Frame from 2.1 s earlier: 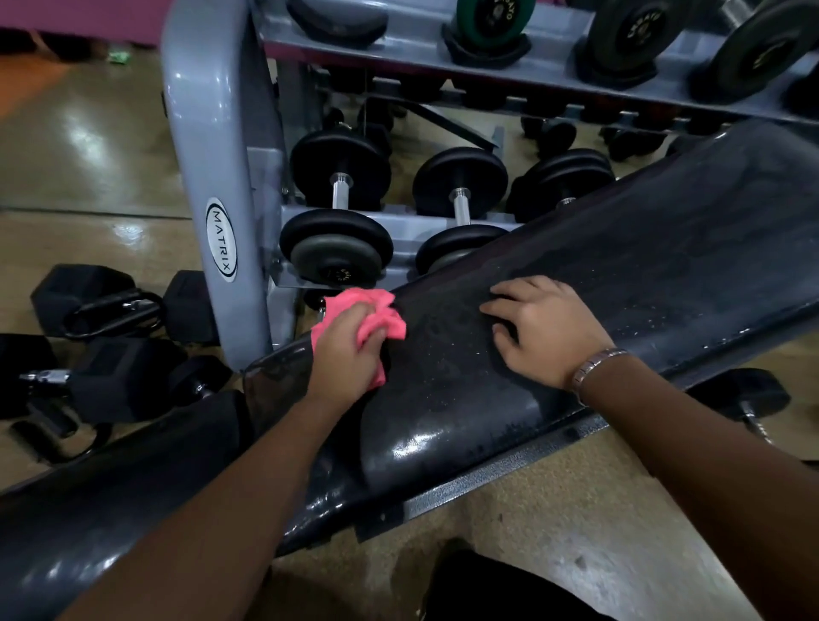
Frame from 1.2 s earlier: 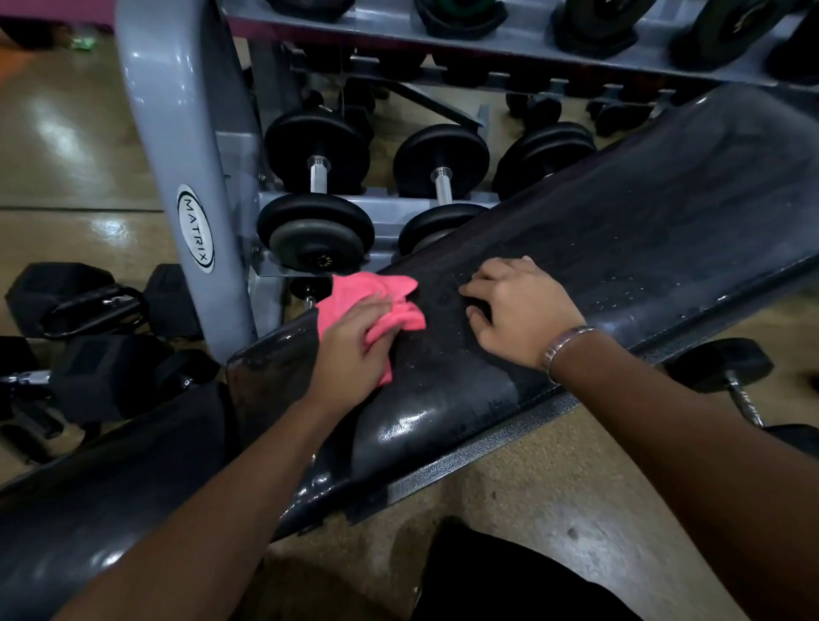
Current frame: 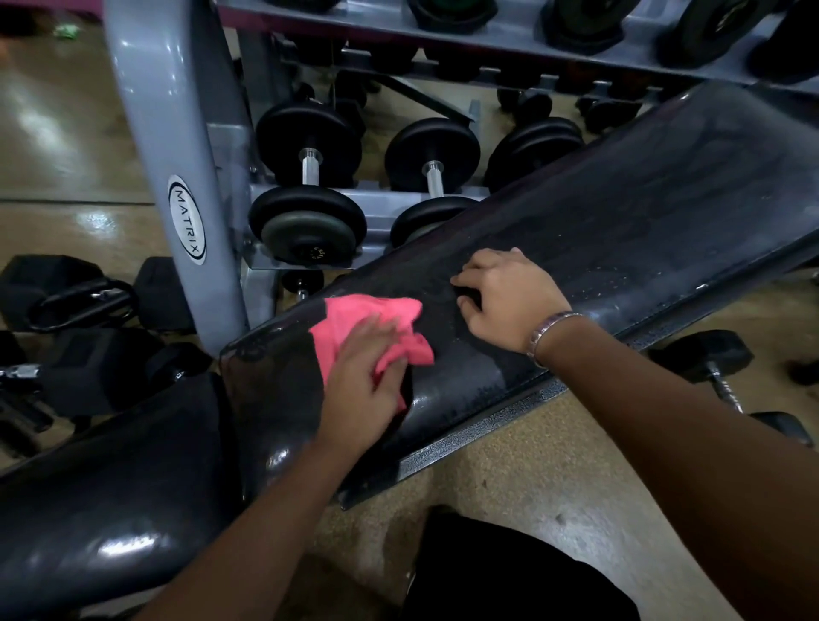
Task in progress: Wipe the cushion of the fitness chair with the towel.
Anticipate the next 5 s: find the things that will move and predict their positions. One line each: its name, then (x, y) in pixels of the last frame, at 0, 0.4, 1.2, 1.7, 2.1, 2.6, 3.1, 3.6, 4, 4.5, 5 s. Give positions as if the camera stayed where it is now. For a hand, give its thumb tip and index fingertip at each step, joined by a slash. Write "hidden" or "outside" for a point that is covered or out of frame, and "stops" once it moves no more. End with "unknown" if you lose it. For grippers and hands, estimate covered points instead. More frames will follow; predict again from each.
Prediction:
pink towel: (369, 337) (386, 374) (404, 352) (444, 355) (416, 318) (413, 301) (397, 263) (410, 249) (416, 250) (424, 258) (427, 268)
left hand: (400, 359)/(411, 338) (416, 397)/(431, 373) (434, 368)/(440, 343) (457, 383)/(478, 357) (428, 330)/(457, 319) (438, 317)/(456, 301) (422, 263)/(439, 260) (438, 256)/(455, 249) (439, 248)/(450, 253) (460, 269)/(474, 260) (452, 275)/(470, 274)
right hand: (464, 299)/(458, 284) (462, 299)/(457, 283) (508, 278)/(462, 269) (519, 272)/(481, 258) (513, 272)/(478, 258) (513, 274)/(480, 259) (509, 272)/(479, 261) (511, 276)/(478, 260) (512, 275)/(479, 259) (537, 251)/(510, 231) (538, 252)/(511, 230)

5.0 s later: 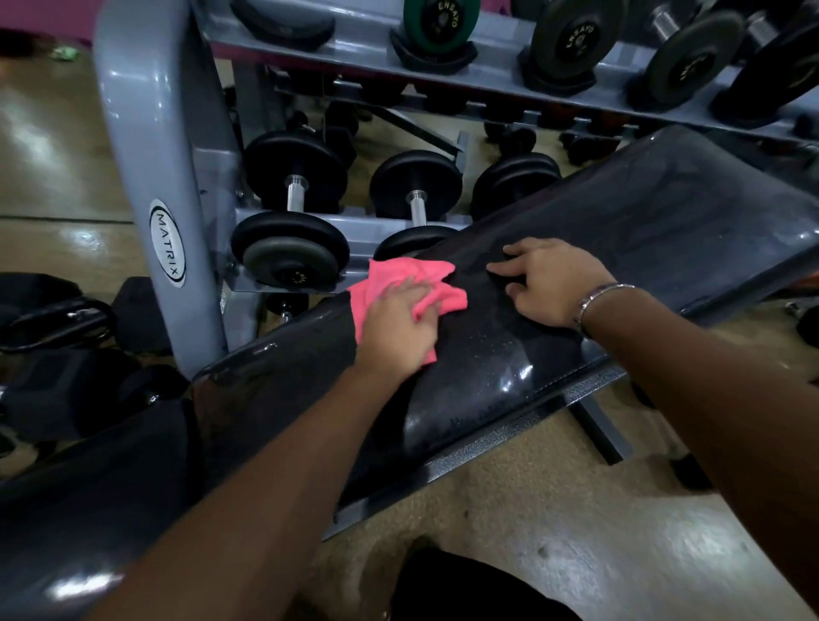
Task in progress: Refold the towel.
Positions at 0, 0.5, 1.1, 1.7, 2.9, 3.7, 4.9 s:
pink towel: (404, 297) (337, 332) (174, 403) (70, 408) hidden outside outside
left hand: (428, 304)/(447, 303) (329, 301)/(357, 297) (95, 363)/(121, 361) outside unknown
right hand: (511, 284)/(486, 262) (390, 325)/(384, 282) (223, 307)/(231, 332) (155, 264)/(196, 282) unknown

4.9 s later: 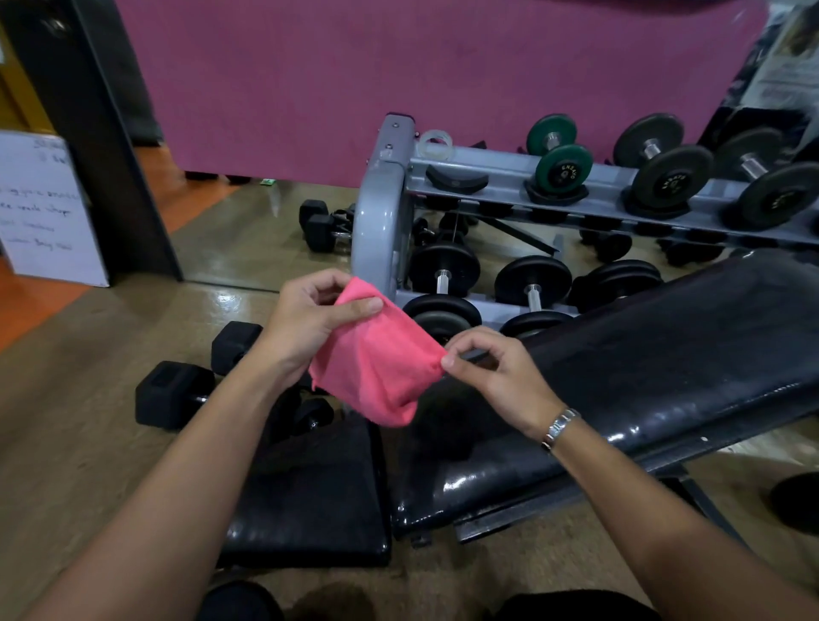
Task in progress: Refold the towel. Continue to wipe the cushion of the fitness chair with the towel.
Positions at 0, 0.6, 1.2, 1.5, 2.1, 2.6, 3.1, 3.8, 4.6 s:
pink towel: (375, 359) (418, 364) (451, 349) (472, 356) (513, 379) (529, 397) (524, 401) (520, 395) (548, 357)
left hand: (383, 309)/(372, 295) (390, 335)/(384, 323) (423, 323)/(423, 323) (440, 317)/(436, 321) (546, 424)/(541, 412) (537, 369)/(549, 331) (515, 376)/(532, 385) (533, 391)/(528, 359) (567, 343)/(567, 322)
right hand: (442, 362)/(449, 365) (470, 344)/(464, 342) (499, 303)/(502, 315) (517, 317)/(519, 332) (547, 367)/(538, 346) (548, 367)/(557, 337) (595, 360)/(588, 346) (639, 365)/(636, 349) (668, 350)/(661, 330)

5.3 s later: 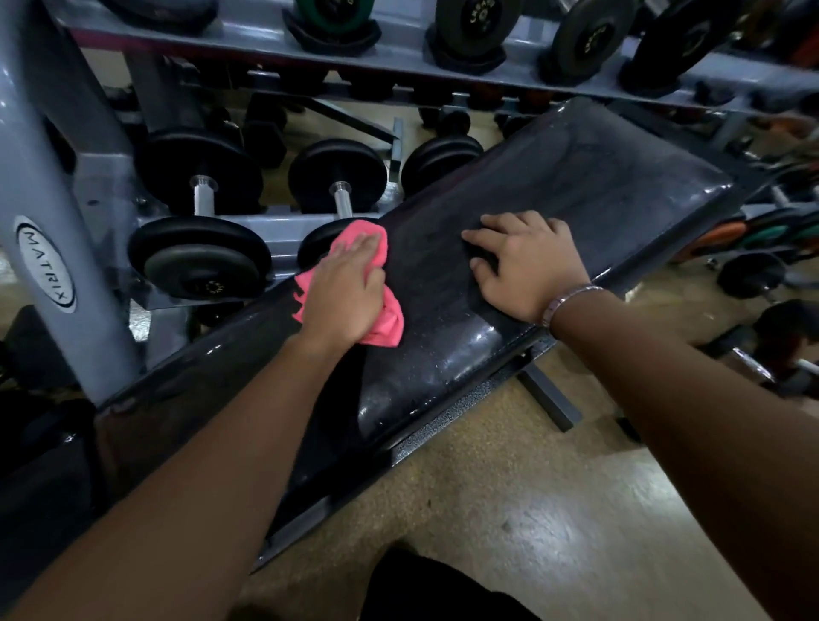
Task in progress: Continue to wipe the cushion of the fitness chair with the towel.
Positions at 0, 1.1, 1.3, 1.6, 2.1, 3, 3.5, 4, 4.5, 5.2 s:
pink towel: (354, 284) (362, 309) (359, 339) (371, 357) (397, 340) (413, 332) (443, 338) (438, 308) (406, 271) (415, 232)
left hand: (373, 268)/(375, 233) (385, 303)/(393, 258) (373, 340)/(397, 298) (390, 368)/(414, 318) (426, 344)/(434, 296) (440, 332)/(453, 289) (469, 350)/(484, 306) (466, 308)/(466, 262) (422, 260)/(420, 221) (432, 210)/(443, 182)
right hand: (475, 258)/(466, 232) (479, 259)/(473, 236) (480, 257)/(473, 232) (480, 258)/(473, 235) (481, 258)/(474, 235) (485, 258)/(474, 233) (532, 240)/(503, 226) (526, 241)/(501, 234) (522, 246)/(499, 233) (530, 243)/(520, 224)

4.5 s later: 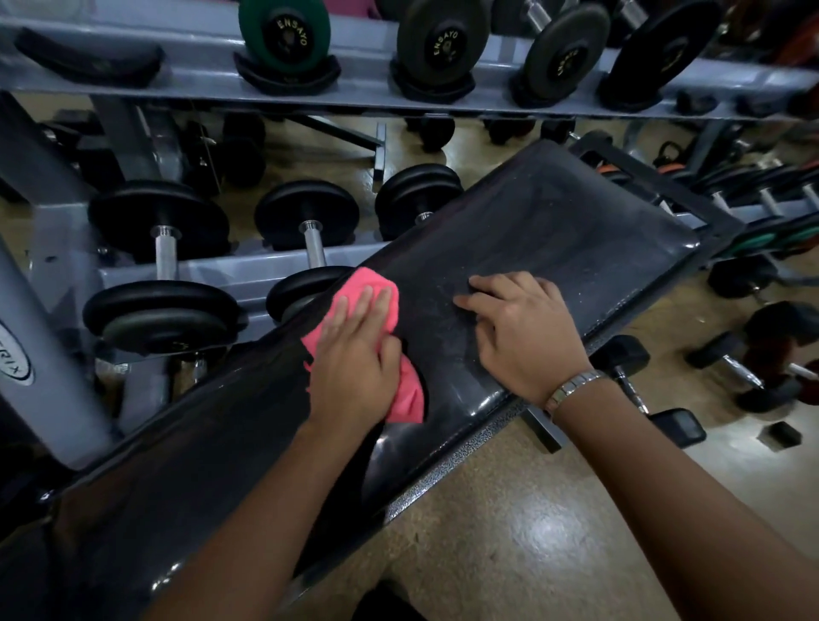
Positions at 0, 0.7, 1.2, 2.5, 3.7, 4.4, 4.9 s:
pink towel: (365, 346) (374, 301) (390, 290) (427, 335) (456, 363) (513, 360) (506, 318)
left hand: (380, 336)/(379, 289) (391, 280)/(403, 244) (399, 277)/(419, 243) (450, 340)/(472, 291) (482, 379)/(513, 327) (549, 386)/(571, 333) (546, 312)/(550, 261)
right hand: (482, 323)/(460, 304) (490, 320)/(481, 294) (514, 298)/(516, 268) (536, 304)/(517, 272) (594, 289)/(537, 266) (613, 276)/(583, 246) (601, 275)/(581, 250)

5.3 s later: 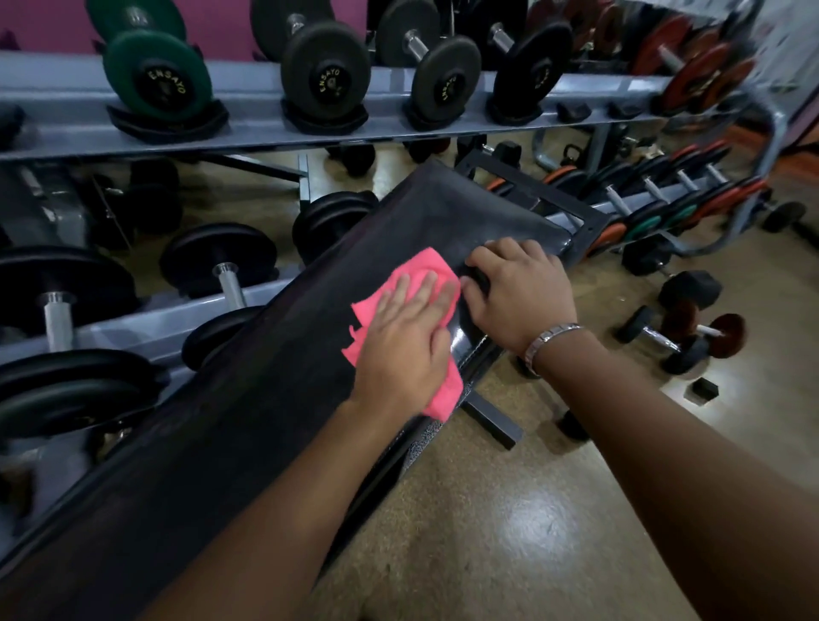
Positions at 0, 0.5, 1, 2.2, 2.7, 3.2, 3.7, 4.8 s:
pink towel: (409, 330) (367, 308) (355, 304) (384, 249) (393, 249) (415, 285) (443, 293) (512, 275)
left hand: (438, 329)/(450, 283) (375, 305)/(401, 268) (362, 301)/(390, 265) (398, 234)/(418, 205) (402, 235)/(428, 209) (423, 283)/(462, 253) (477, 288)/(491, 243) (392, 269)/(396, 248)
right hand: (467, 279)/(477, 269) (474, 278)/(472, 267) (477, 280)/(475, 267) (478, 284)/(476, 270) (487, 277)/(470, 263) (545, 259)/(502, 248) (541, 253)/(500, 242) (499, 261)/(502, 255)

